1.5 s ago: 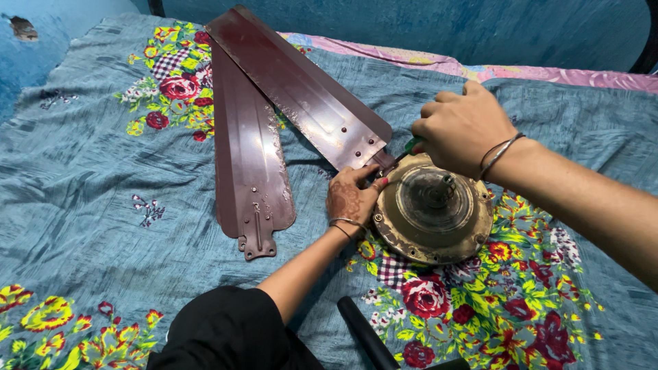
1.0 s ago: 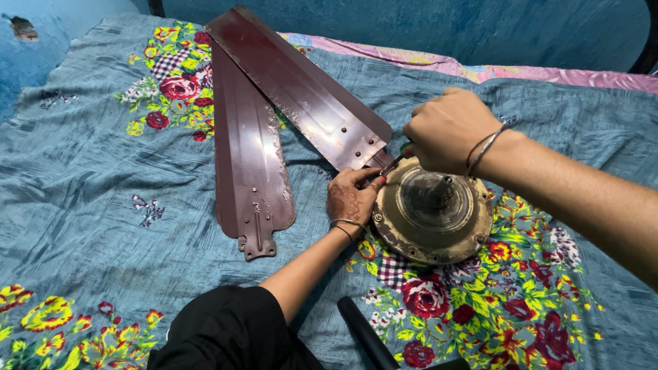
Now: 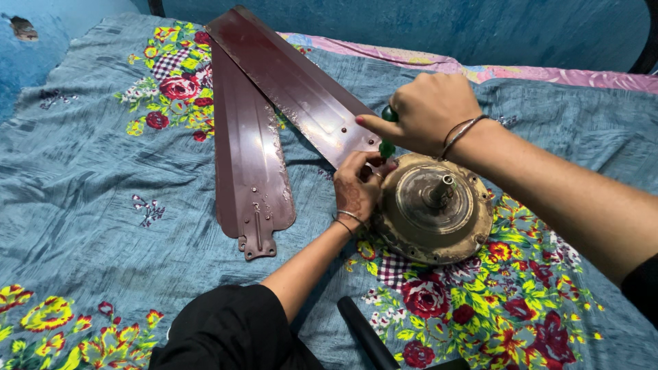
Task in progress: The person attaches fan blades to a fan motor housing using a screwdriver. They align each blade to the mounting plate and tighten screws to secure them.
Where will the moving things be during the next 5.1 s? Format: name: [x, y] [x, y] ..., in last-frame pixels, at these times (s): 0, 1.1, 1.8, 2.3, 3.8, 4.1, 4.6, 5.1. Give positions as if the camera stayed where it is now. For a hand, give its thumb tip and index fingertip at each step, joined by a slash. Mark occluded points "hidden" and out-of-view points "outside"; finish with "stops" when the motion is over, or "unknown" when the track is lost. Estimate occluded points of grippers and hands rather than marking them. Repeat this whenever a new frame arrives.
green-handled screwdriver: [388, 144] [400, 135] [403, 136] [398, 131] [394, 140] stops
left hand: [394, 166]/[383, 157] [388, 155]/[388, 146] [393, 164]/[393, 144] [386, 154]/[389, 147] [361, 132]/[368, 117] [349, 128]/[359, 121] stops
right hand: [362, 124]/[414, 124] [393, 111]/[426, 108] [393, 108]/[444, 120] [418, 121]/[430, 102] [391, 118]/[419, 115] [398, 111]/[433, 121] [396, 113]/[428, 119] [393, 120]/[422, 121]

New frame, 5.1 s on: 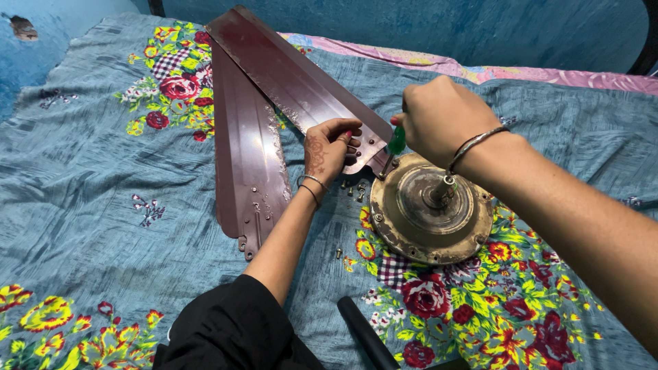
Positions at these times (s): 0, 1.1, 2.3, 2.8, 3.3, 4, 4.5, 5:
green-handled screwdriver: [397, 141] [393, 147] [390, 149] [386, 160] hidden hidden hidden [389, 151]
left hand: [349, 130]/[360, 124] [393, 161]/[394, 143] [369, 141]/[375, 126] [388, 150]/[388, 131] [390, 157]/[388, 143] [378, 150]/[376, 122] [382, 135]/[380, 128] [384, 146]/[387, 127]
right hand: [393, 120]/[422, 121] [385, 118]/[414, 117] [391, 133]/[416, 130] [384, 121]/[406, 120] [380, 141]/[398, 124] [371, 128]/[387, 118] [379, 125]/[401, 122] [380, 140]/[393, 119]

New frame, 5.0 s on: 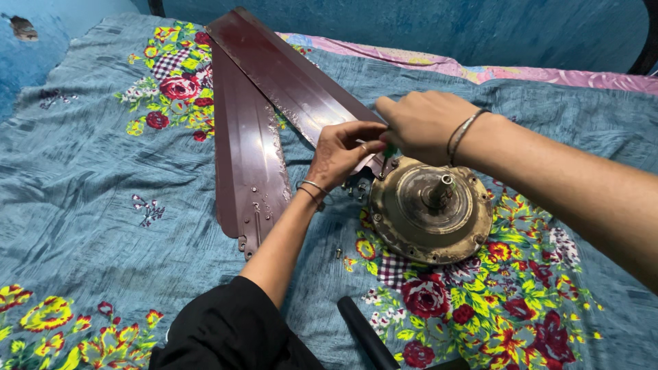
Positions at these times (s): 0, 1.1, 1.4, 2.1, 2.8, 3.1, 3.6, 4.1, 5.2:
green-handled screwdriver: [390, 150] [394, 143] [395, 141] [403, 156] [395, 154] [393, 153] [389, 152] [392, 150] hidden
left hand: [385, 144]/[388, 125] [393, 154]/[391, 141] [392, 153]/[390, 138] [377, 144]/[381, 129] [351, 145]/[357, 132] [367, 176]/[380, 161] [373, 184]/[382, 158] [385, 175]/[382, 165] [386, 185]/[388, 161]
right hand: [381, 138]/[393, 117] [389, 157]/[394, 130] [388, 157]/[399, 135] [400, 139]/[428, 141] [406, 159]/[402, 147] [393, 158]/[395, 148] [393, 162]/[396, 140] [402, 146]/[394, 131] [397, 169]/[407, 132]

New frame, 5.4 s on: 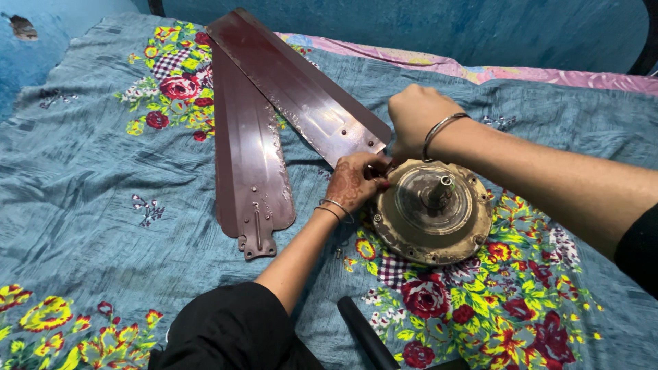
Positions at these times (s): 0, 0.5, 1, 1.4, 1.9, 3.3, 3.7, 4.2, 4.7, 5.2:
green-handled screwdriver: hidden [389, 152] hidden hidden hidden [357, 218] [343, 220] [347, 233] stops
left hand: [389, 183]/[389, 161] [388, 176]/[383, 168] [390, 184]/[386, 163] [387, 185]/[385, 164] [351, 169]/[358, 159] [330, 173]/[332, 164] [324, 159]/[322, 167] [324, 185]/[328, 184] [330, 183]/[346, 176] [343, 143]/[351, 143]
right hand: [400, 159]/[408, 131] [395, 167]/[397, 141] [395, 171]/[398, 141] [395, 161]/[402, 133] [403, 168]/[420, 150] [357, 225]/[370, 220] [344, 229]/[354, 225] [369, 187]/[371, 185] [361, 171]/[374, 168] [355, 139]/[362, 140]

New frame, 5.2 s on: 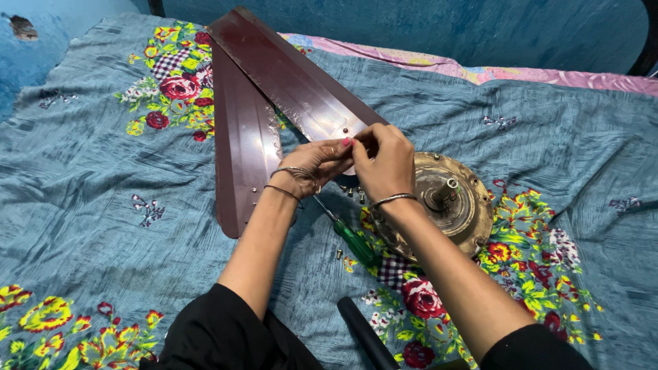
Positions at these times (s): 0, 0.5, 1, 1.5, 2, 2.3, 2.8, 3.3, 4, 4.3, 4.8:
maroon fan blade: [248, 149] [248, 149] [248, 149] [248, 149] [249, 151] [252, 146] [244, 115] [209, 144] [360, 104] [407, 109] [494, 151]
left hand: [342, 143]/[350, 143] [341, 159]/[342, 159] [344, 140]/[350, 142] [221, 149]/[217, 157] [223, 167]/[224, 171] [212, 149]/[215, 153] [220, 135]/[224, 149] [176, 115]/[212, 113] [367, 136]/[368, 134] [397, 130]/[399, 132] [453, 134]/[449, 164]
right hand: [354, 139]/[362, 141] [352, 158]/[348, 146] [355, 152]/[358, 135] [275, 226]/[296, 199] [259, 265]/[242, 233] [266, 259]/[250, 230] [243, 207]/[242, 168] [397, 102]/[361, 107] [440, 208]/[437, 186] [479, 183]/[456, 176] [520, 164]/[506, 152]

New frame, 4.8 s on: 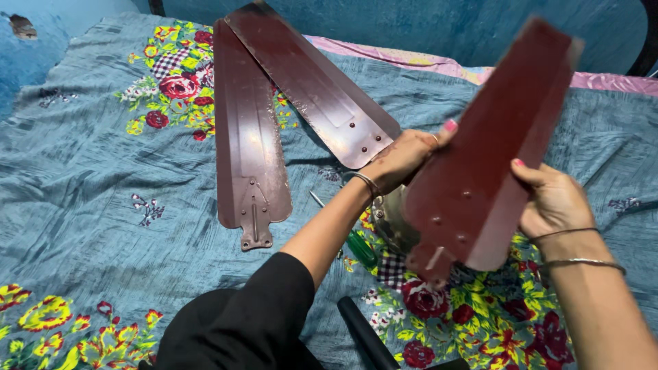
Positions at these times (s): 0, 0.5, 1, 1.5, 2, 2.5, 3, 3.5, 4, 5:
maroon fan blade: [313, 87] [313, 87] [313, 87] [313, 87] [313, 87] [313, 87] [280, 80] [269, 81] stops
maroon fan blade: [493, 149] [565, 109] [584, 115] [586, 135] [585, 153] [586, 172] [555, 144] [548, 147] [548, 153] [550, 154]
round brass fan motor housing: [396, 216] [396, 216] [396, 216] [396, 216] [396, 216] [433, 209] [387, 198] [376, 195] stops
left hand: [453, 131]/[449, 162] [431, 167]/[433, 163] [438, 208]/[431, 197] [415, 201]/[409, 197] [423, 209]/[417, 201] [447, 196]/[444, 187] [396, 184]/[396, 172] [409, 190]/[415, 162] [430, 223]/[437, 189] [440, 220]/[439, 216]
right hand: [519, 162]/[506, 150] [579, 136]/[582, 122] [624, 116]/[625, 95] [636, 141]/[642, 125] [629, 165]/[634, 152] [622, 193]/[632, 187] [563, 169]/[569, 157] [547, 172]/[548, 160] [551, 175]/[556, 162] [543, 178]/[556, 167]

